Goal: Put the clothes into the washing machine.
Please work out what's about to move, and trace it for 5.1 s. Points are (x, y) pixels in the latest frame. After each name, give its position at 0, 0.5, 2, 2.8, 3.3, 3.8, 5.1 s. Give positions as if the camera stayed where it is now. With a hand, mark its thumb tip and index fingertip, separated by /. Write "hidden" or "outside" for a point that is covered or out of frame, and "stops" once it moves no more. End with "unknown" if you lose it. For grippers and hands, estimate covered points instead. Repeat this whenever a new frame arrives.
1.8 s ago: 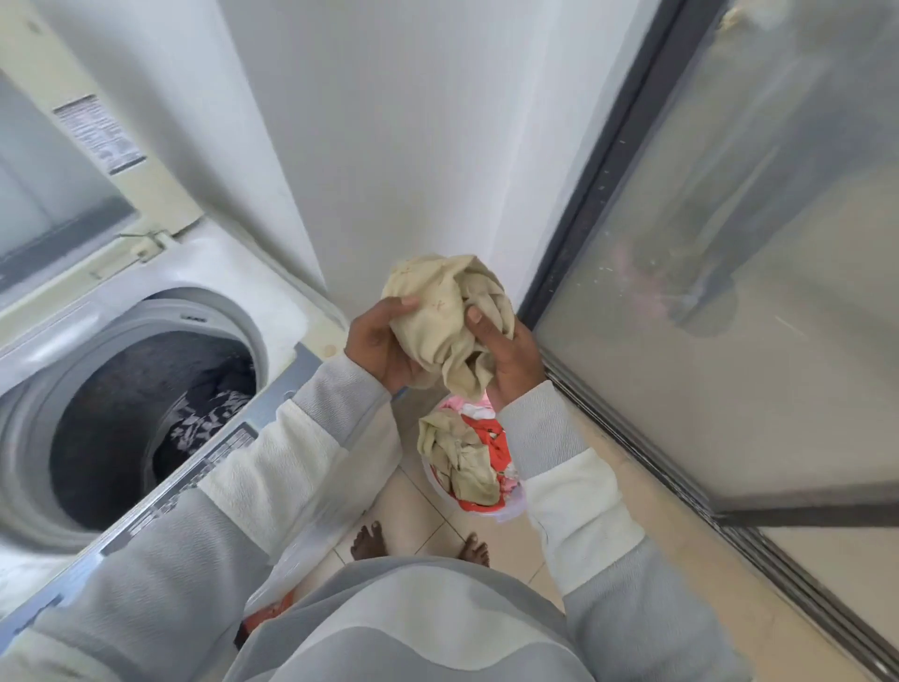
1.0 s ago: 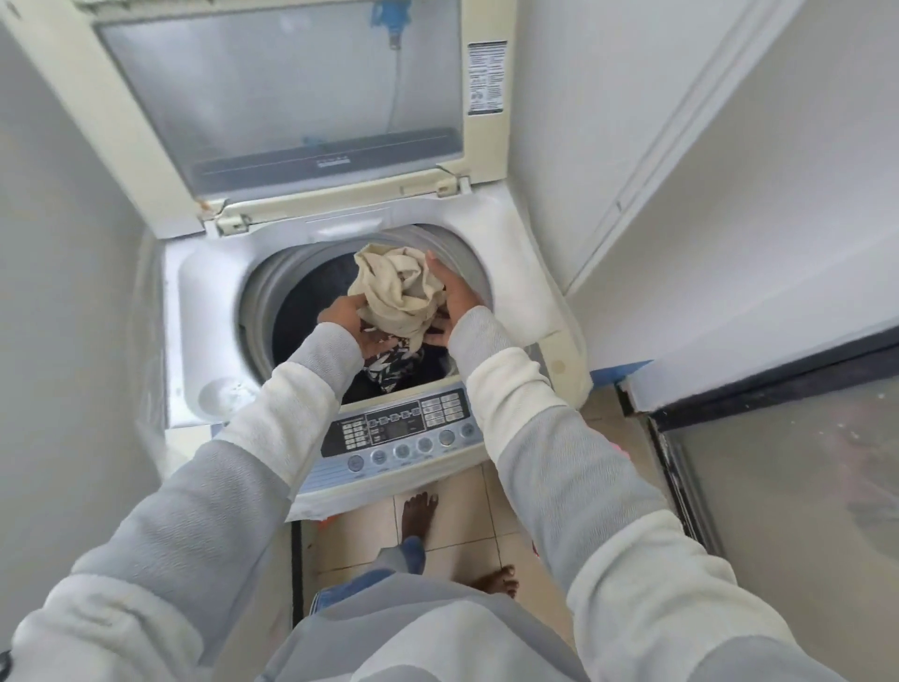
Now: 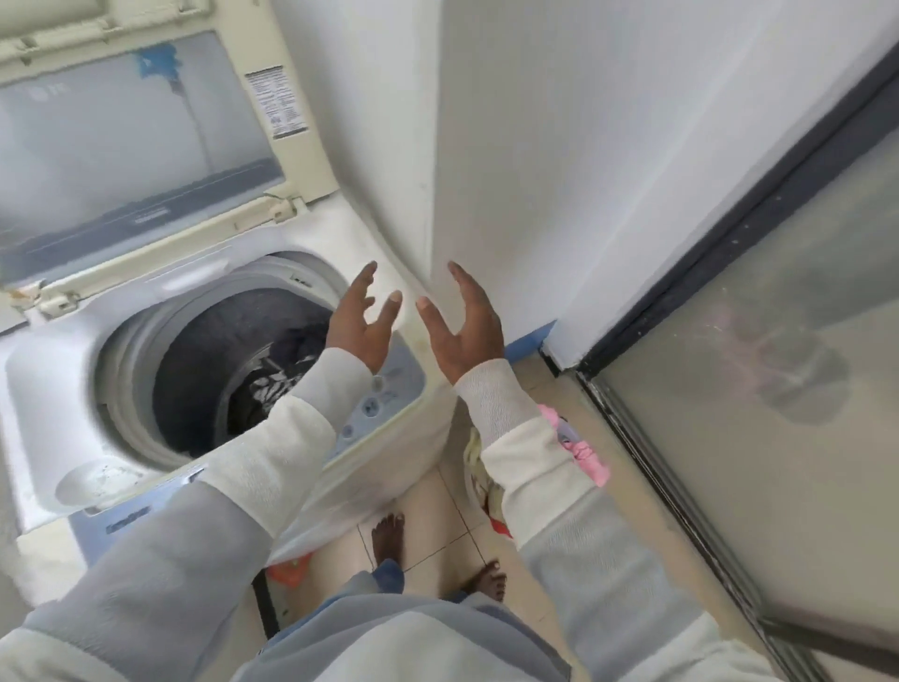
beige knit cloth: (478, 471) (478, 471) (583, 459) (658, 448) (654, 474) (646, 469) (679, 483)
left hand: (394, 293)/(373, 264) (565, 435)/(559, 383) (598, 471)/(612, 421) (660, 435)/(657, 409) (615, 478)/(652, 420) (665, 414)/(674, 422) (639, 426)/(658, 430)
right hand: (420, 298)/(449, 267) (567, 439)/(607, 409) (590, 476)/(594, 460) (627, 483)/(702, 426) (696, 468)/(709, 480) (676, 456)/(680, 473) (650, 495)/(733, 436)

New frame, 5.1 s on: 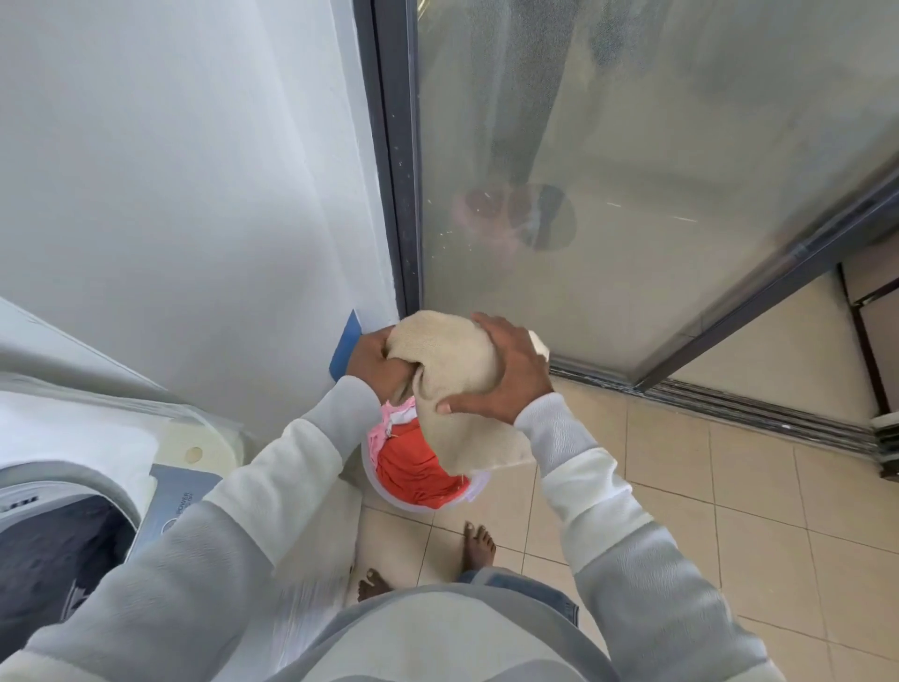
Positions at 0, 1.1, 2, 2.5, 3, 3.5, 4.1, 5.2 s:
beige knit cloth: (457, 380) (454, 378) (454, 351) (429, 339) (167, 408) (1, 615) (48, 601) (48, 601)
left hand: (411, 360)/(422, 353) (442, 390)/(444, 344) (457, 370)/(446, 343) (442, 352)/(407, 315) (84, 441)/(77, 441) outside outside (415, 468)/(385, 429)
right hand: (438, 409)/(465, 316) (437, 409)/(457, 332) (445, 377)/(468, 297) (444, 325)/(453, 304) (157, 403)/(171, 391) outside outside (435, 457)/(436, 425)

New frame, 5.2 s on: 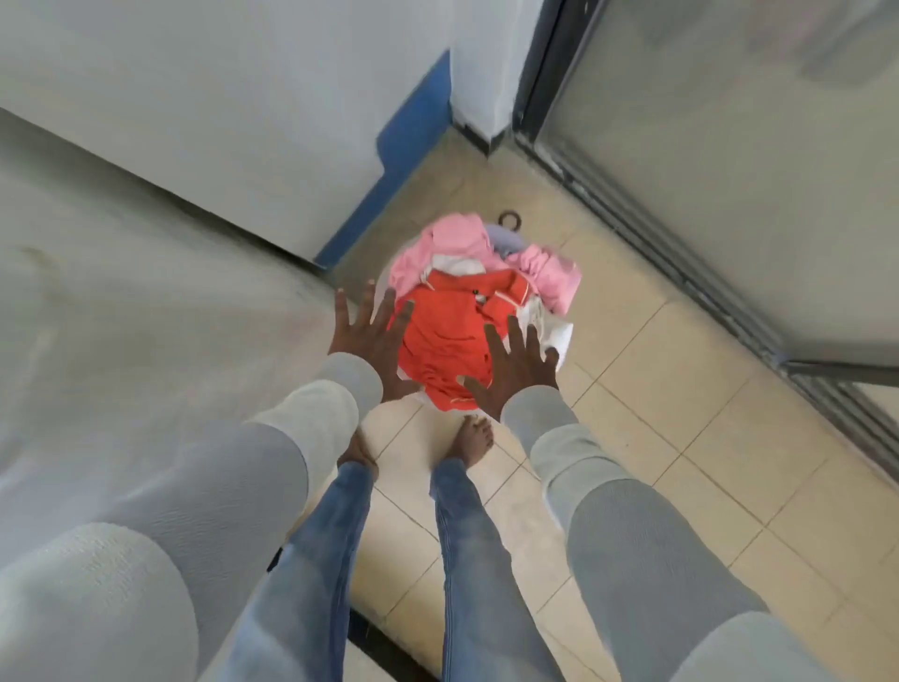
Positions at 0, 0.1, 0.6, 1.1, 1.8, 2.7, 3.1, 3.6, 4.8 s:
red garment with white trim: (452, 330) (452, 330) (455, 330) (461, 353) (498, 373) (511, 303) (530, 265) (556, 285) (570, 275)
left hand: (429, 375)/(408, 292) (435, 387)/(424, 308) (445, 408)/(447, 351) (452, 374)/(465, 347) unknown
right hand: (466, 373)/(491, 320) (454, 389)/(475, 344) (462, 383)/(450, 370) (539, 408)/(582, 380) (556, 545)/(521, 359) unknown

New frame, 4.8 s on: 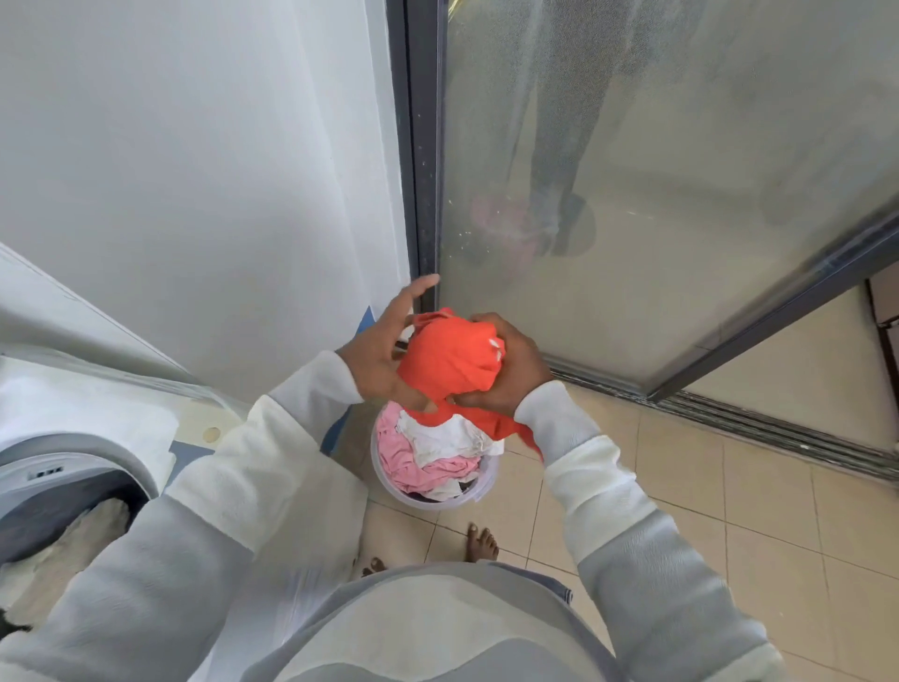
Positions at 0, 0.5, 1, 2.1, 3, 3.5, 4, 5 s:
red garment with white trim: (452, 360) (457, 358) (459, 367) (453, 347) (462, 333) (261, 406) (19, 493) (58, 631)
left hand: (439, 412)/(450, 288) (440, 380)/(429, 336) (448, 428)/(447, 304) (466, 419)/(453, 284) (473, 332)/(428, 278) unknown
right hand: (453, 400)/(461, 338) (474, 415)/(487, 289) (461, 408)/(476, 339) (456, 395)/(459, 308) unknown

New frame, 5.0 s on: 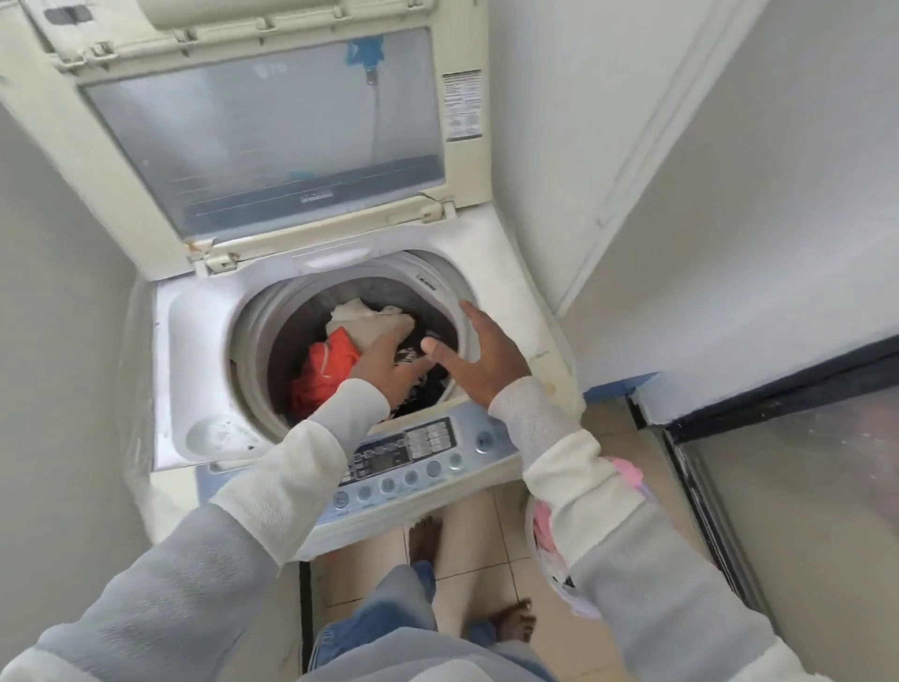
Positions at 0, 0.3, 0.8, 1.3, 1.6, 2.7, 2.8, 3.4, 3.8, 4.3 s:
white garment: outside outside outside (680, 539) (713, 551) hidden hidden hidden hidden hidden
left hand: (431, 353)/(411, 318) (609, 452)/(613, 393) (603, 547)/(620, 499) (604, 584)/(626, 543) (615, 589)/(631, 561) (756, 649)/(867, 594) (750, 636)/(847, 601) (796, 597)/(817, 563) (806, 577)/(826, 562) outside/(844, 576)
right hand: (427, 339)/(460, 301) (618, 442)/(648, 402) (627, 565)/(659, 542) (633, 583)/(631, 568) (634, 586)/(631, 571) (765, 640)/(785, 598) (765, 640)/(791, 586) (822, 667)/(870, 618) outside (845, 671)/outside

